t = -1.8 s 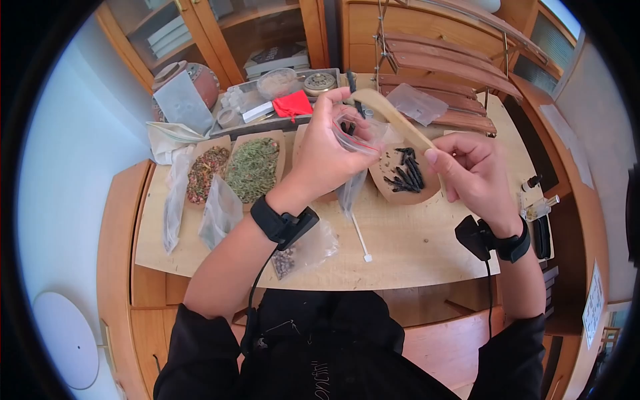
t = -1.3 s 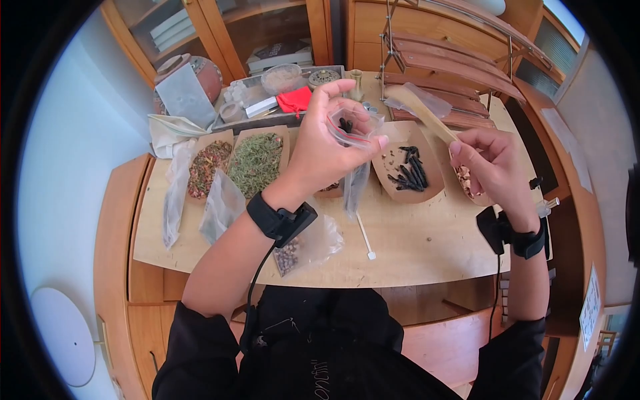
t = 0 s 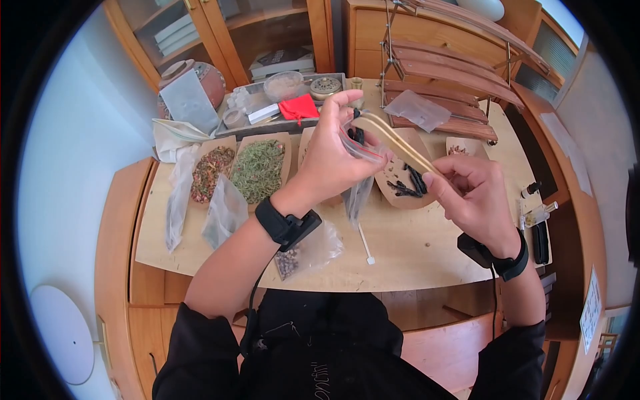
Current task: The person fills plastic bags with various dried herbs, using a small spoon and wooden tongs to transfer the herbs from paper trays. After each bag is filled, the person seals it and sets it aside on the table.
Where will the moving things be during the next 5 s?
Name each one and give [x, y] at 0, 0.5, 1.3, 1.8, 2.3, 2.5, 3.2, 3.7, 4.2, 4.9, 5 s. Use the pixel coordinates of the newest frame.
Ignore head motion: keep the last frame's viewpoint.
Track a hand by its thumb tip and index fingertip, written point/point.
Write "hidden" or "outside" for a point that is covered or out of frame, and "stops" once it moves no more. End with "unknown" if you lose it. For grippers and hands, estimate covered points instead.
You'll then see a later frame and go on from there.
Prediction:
wooden tongs: [400, 145] [428, 159] [424, 174] [422, 179] [417, 180] [416, 179] [430, 196] stops
zip bag of black sticks: [360, 170] [366, 174] [398, 212] [401, 215] [401, 219] [381, 227] [372, 224] stops
frosted plastic bag for bark chips: [417, 110] [417, 110] [417, 110] [417, 110] [417, 110] [417, 110] [417, 110] [418, 109] [463, 152] [450, 134] [455, 137]
left hand: [392, 161]/[364, 99] [398, 162]/[366, 98] [417, 219]/[418, 162] [409, 226]/[412, 162] [403, 235]/[414, 176] [410, 218]/[410, 158] [367, 175]/[359, 171] [400, 145]/[388, 119] [444, 201]/[445, 94] [448, 177]/[439, 96] [450, 180]/[448, 100]
right hand: [430, 176]/[432, 178] [438, 176]/[445, 179] [430, 187]/[439, 189] [428, 192]/[437, 191] [427, 195]/[433, 192] [427, 195]/[435, 191] [450, 144]/[448, 156] [435, 126]/[432, 132] [466, 186]/[468, 201] [437, 217]/[447, 203] [436, 213]/[445, 200]

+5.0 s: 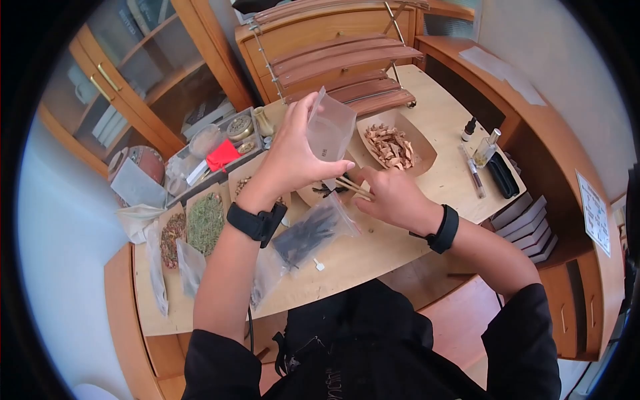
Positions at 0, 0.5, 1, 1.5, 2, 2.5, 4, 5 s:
wooden tongs: [356, 188] [395, 150] [427, 160] [422, 153] [422, 147] [390, 113] [427, 160] [419, 130]
frosted plastic bag for bark chips: [330, 125] [328, 115] [359, 122] [368, 124] [361, 124] stops
left hand: [348, 166]/[316, 94] [346, 149]/[316, 81] [370, 156]/[352, 89] [374, 160]/[360, 95] [369, 160]/[355, 94] [371, 160]/[347, 96] stops
right hand: [359, 200]/[366, 183] [405, 161]/[407, 163] [448, 179]/[455, 181] [442, 169]/[449, 171] [440, 160]/[446, 172] [408, 138]/[411, 142] [447, 163]/[450, 177] [433, 145]/[435, 157]

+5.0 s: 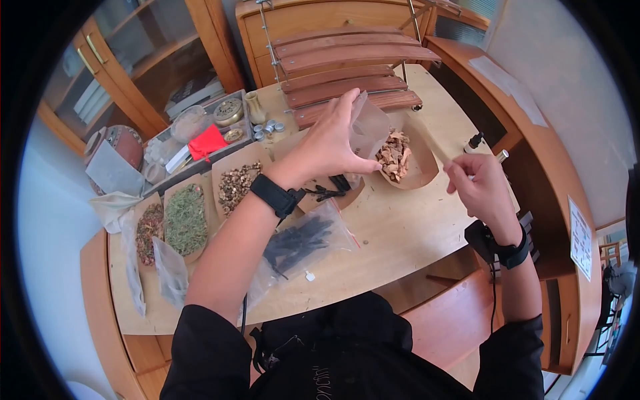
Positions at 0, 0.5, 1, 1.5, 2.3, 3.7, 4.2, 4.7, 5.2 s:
wooden tongs: [432, 143] [425, 168] [423, 171] [427, 168] [430, 157] [429, 161] [425, 166] stops
frosted plastic bag for bark chips: [368, 128] [369, 129] [387, 134] [391, 143] [391, 151] hidden [387, 159] stops
left hand: [376, 166]/[358, 89] [375, 165]/[358, 89] [398, 172]/[376, 91] [400, 182]/[379, 100] [398, 191]/[378, 108] unknown
right hand: [447, 164]/[446, 176] [442, 177]/[443, 193] [441, 180]/[441, 194] [446, 187]/[442, 195] [446, 172]/[443, 183] [450, 187]/[448, 200] [440, 180]/[444, 190] [441, 186]/[441, 196] [440, 179]/[437, 192]

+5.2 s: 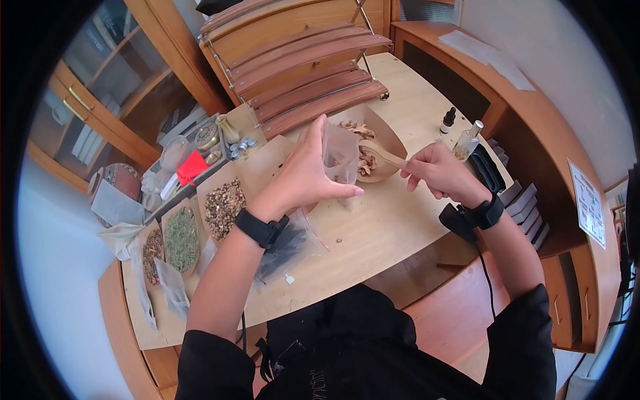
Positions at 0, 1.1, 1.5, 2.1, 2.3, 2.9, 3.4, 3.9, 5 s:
wooden tongs: [388, 157] [396, 152] [384, 167] [388, 166] [395, 140] [389, 159] [383, 164] [391, 157] [387, 141]
right hand: [405, 165]/[407, 179] [417, 154]/[422, 170] [406, 174]/[412, 186] [410, 174]/[412, 185] [419, 157]/[420, 168] [410, 171]/[420, 183] [399, 169]/[401, 182] [409, 168]/[410, 180] [401, 144]/[409, 162]

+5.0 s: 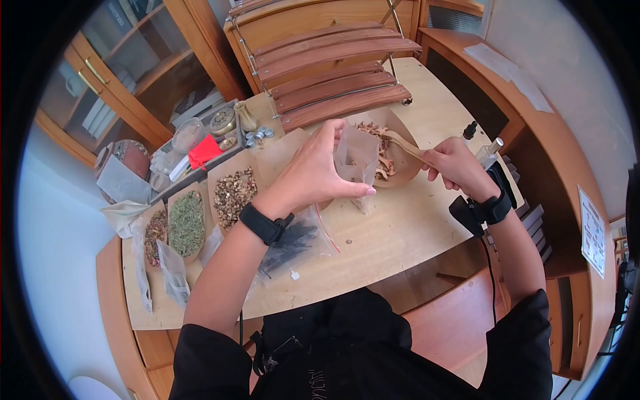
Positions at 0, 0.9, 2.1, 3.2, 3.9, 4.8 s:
wooden tongs: [408, 147] [417, 145] [395, 167] [420, 167] [413, 177] [415, 153]
left hand: [370, 192]/[345, 126] [371, 192]/[347, 123] [373, 191]/[345, 125] [380, 185]/[348, 124] [380, 186]/[350, 125] [383, 189]/[341, 118]
right hand: [422, 152]/[427, 170] [436, 157]/[441, 174] [422, 190]/[433, 202] [440, 176]/[452, 191] [435, 182]/[442, 198] [434, 162]/[436, 182]

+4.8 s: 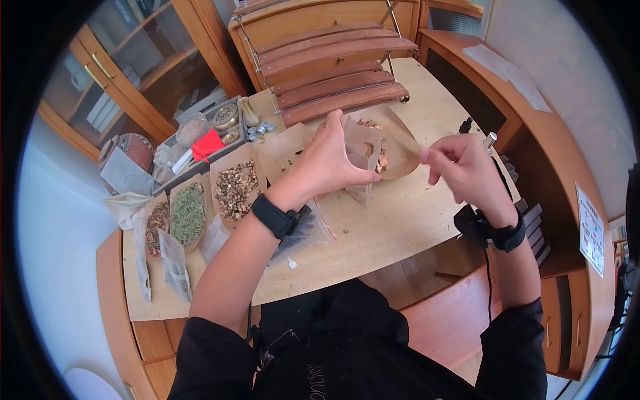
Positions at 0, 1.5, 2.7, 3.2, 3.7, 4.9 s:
wooden tongs: [408, 143] [411, 139] [394, 152] [410, 151] [397, 143] [406, 132]
right hand: [427, 152]/[429, 171] [436, 154]/[440, 174] [426, 163]/[428, 180] [429, 158]/[433, 176] [412, 146]/[417, 164] [429, 145]/[433, 161]

